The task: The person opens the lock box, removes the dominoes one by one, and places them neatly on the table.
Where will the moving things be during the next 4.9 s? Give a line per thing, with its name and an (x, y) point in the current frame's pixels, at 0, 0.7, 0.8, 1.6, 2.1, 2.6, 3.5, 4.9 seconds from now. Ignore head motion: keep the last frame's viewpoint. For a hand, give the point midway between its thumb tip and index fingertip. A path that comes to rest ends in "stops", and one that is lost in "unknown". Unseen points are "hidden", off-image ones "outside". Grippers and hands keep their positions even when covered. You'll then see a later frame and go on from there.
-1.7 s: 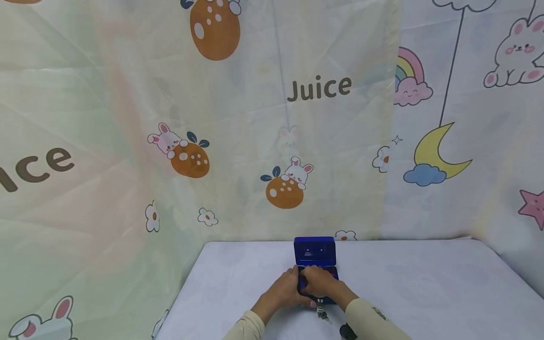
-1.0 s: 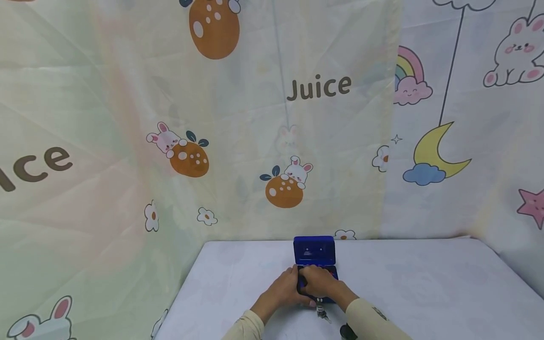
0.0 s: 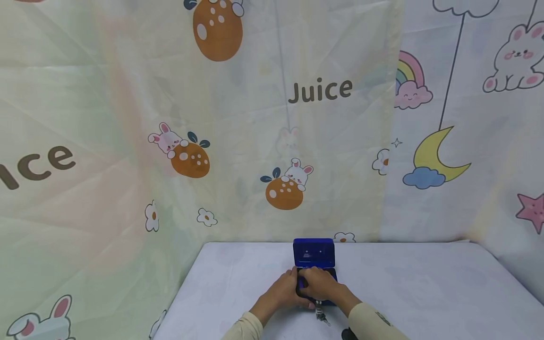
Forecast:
purple domino: hidden (304, 282) (305, 282) (310, 282) (315, 282) (321, 280) (329, 279) (340, 282)
right hand: (300, 286) (305, 288) (306, 288) (310, 290) (316, 288) (321, 288) (331, 285) (340, 287)

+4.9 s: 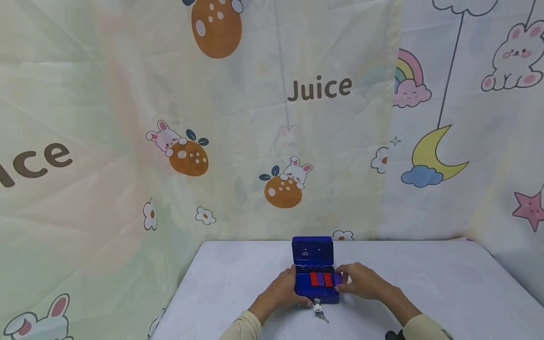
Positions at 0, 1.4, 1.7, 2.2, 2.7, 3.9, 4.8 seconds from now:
purple domino: (338, 280) (344, 289) stops
right hand: (339, 285) (345, 296) (345, 296) (346, 296) (345, 293) (321, 279) (313, 284)

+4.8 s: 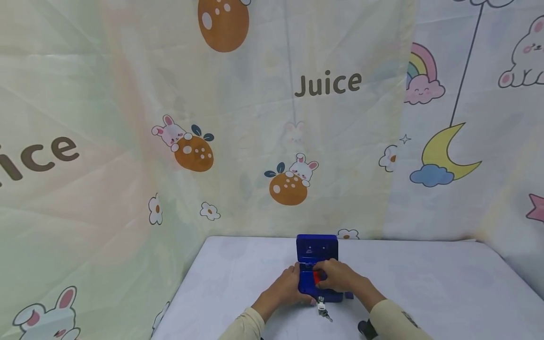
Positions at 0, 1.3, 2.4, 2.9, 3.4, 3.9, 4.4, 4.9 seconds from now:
red domino: (316, 278) (311, 280) (303, 280) stops
right hand: (318, 282) (314, 287) (305, 284) stops

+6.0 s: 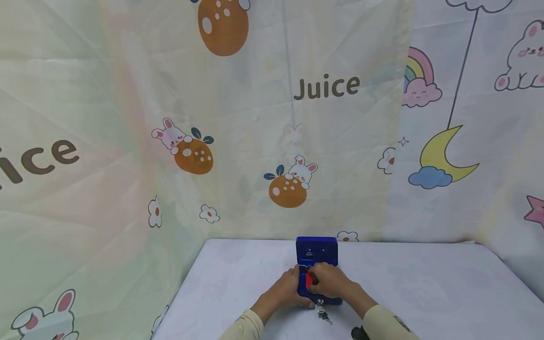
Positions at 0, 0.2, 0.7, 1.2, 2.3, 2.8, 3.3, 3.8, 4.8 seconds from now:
red domino: (309, 280) (311, 281) (315, 281) (319, 280) (326, 277) (331, 276) (338, 275) (344, 275) (355, 282)
right hand: (311, 286) (312, 286) (317, 286) (322, 286) (328, 283) (334, 282) (340, 282) (347, 281) (358, 288)

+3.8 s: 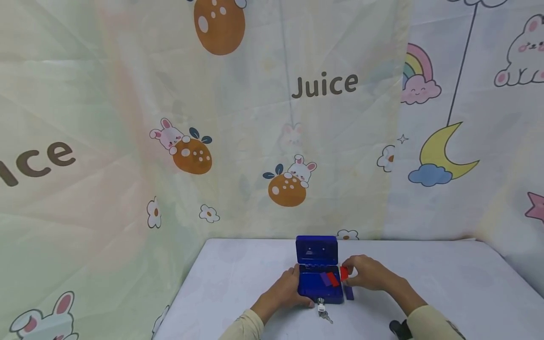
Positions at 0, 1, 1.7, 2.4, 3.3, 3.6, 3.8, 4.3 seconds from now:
red domino: (344, 274) (355, 281) (356, 287) (356, 289) stops
right hand: (346, 280) (358, 287) (359, 293) (360, 295) (361, 297) (361, 297) (361, 297) (347, 284)

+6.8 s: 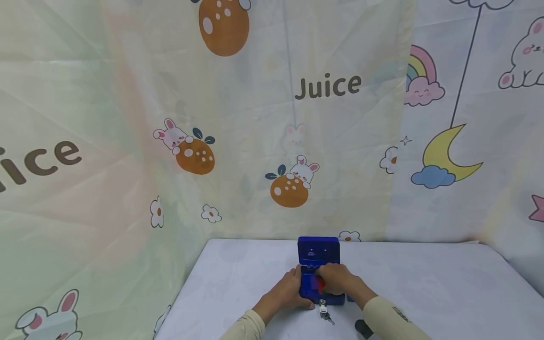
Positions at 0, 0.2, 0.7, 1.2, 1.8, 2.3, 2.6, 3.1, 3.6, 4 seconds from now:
red domino: (320, 282) (316, 283) (311, 283) (310, 282) (310, 282) (311, 282) (312, 282) stops
right hand: (322, 289) (317, 289) (310, 289) (310, 288) (310, 288) (311, 288) (312, 288) stops

